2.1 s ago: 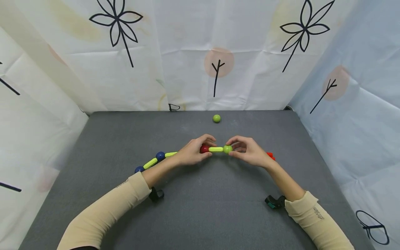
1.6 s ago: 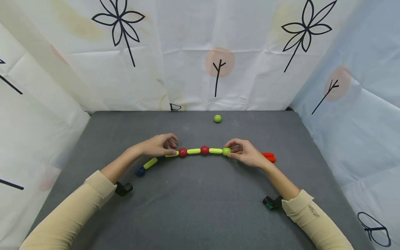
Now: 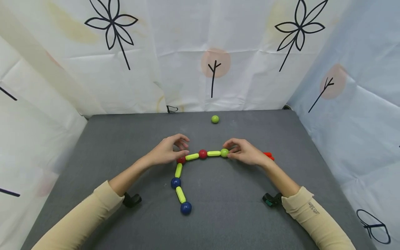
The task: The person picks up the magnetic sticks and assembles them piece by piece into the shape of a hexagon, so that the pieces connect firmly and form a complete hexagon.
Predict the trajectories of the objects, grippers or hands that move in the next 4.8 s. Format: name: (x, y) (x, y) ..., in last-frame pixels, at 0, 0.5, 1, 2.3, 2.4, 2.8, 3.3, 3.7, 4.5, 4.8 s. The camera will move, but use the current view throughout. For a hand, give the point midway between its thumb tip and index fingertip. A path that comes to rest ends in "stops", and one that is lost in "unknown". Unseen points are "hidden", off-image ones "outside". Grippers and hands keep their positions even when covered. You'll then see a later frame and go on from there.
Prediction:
chain of yellow magnetic sticks and colored balls: (181, 160) (182, 161) (179, 170) (179, 168) (179, 168) (177, 172) (175, 173) stops
red magnetic stick: (267, 154) (265, 154) (263, 155) (234, 146) (234, 146) (231, 146) (228, 145) stops
green magnetic ball: (215, 119) (215, 119) (215, 119) (215, 119) (215, 119) (215, 119) (215, 119) (215, 119) (219, 124) (229, 124)
left hand: (188, 149) (217, 150) (226, 150) (224, 145) (224, 145) (225, 145) (223, 143) stops
right hand: (225, 153) (243, 146) (265, 153) (234, 146) (234, 146) (232, 145) (231, 132) (219, 119) (217, 125) (226, 125)

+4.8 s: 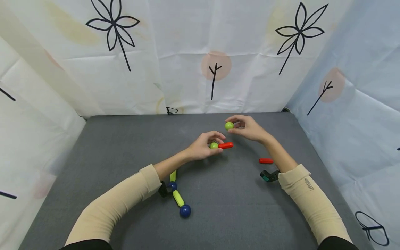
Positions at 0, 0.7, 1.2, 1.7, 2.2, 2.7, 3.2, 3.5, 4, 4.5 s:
chain of yellow magnetic sticks and colored balls: (173, 175) (173, 175) (173, 177) (178, 199) (178, 199) (178, 199) (178, 199) (177, 199) (177, 198) (168, 171)
red magnetic stick: (226, 145) (227, 148) (228, 148) (228, 149) (228, 150) (228, 150) (228, 151) (228, 151) (226, 153) (220, 157)
green magnetic ball: (229, 126) (240, 148) (240, 148) (239, 149) (239, 151) (239, 151) (239, 152) (239, 152) (237, 156) (231, 160)
red magnetic stick: (266, 161) hidden hidden hidden (266, 161) (263, 159) (254, 158) (251, 158) (245, 161) (240, 165)
left hand: (223, 145) (224, 147) (231, 148) (239, 151) (238, 152) (236, 151) (237, 152) (236, 151) (234, 153) (217, 153)
right hand: (227, 127) (238, 149) (240, 149) (244, 150) (260, 159) (260, 161) (250, 159) (247, 158) (245, 161) (239, 165)

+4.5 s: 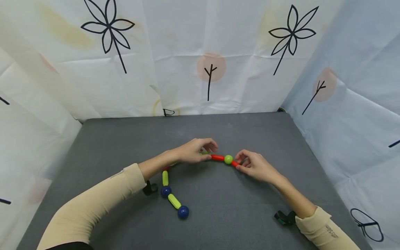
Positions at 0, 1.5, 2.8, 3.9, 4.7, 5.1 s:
chain of yellow magnetic sticks and colored balls: (166, 172) (161, 170) (171, 170) (184, 158) (190, 162) (190, 163)
red magnetic stick: (217, 158) (206, 159) (208, 153) (217, 147) (219, 149) (221, 148)
green magnetic ball: (228, 160) (213, 169) (213, 162) (222, 158) (223, 155) (224, 154)
red magnetic stick: (236, 165) (214, 183) (213, 175) (219, 168) (221, 166) (221, 164)
left hand: (214, 154) (192, 198) (178, 154) (190, 142) (195, 144) (194, 147)
right hand: (236, 165) (209, 174) (207, 161) (209, 141) (210, 137) (211, 136)

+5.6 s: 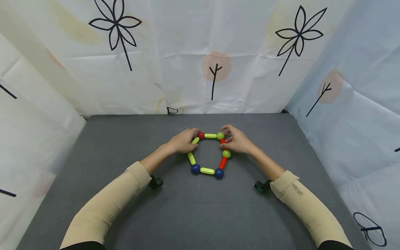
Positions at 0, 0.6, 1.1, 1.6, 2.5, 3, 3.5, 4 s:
right hand: (220, 137) (219, 138) (223, 141) (225, 144) stops

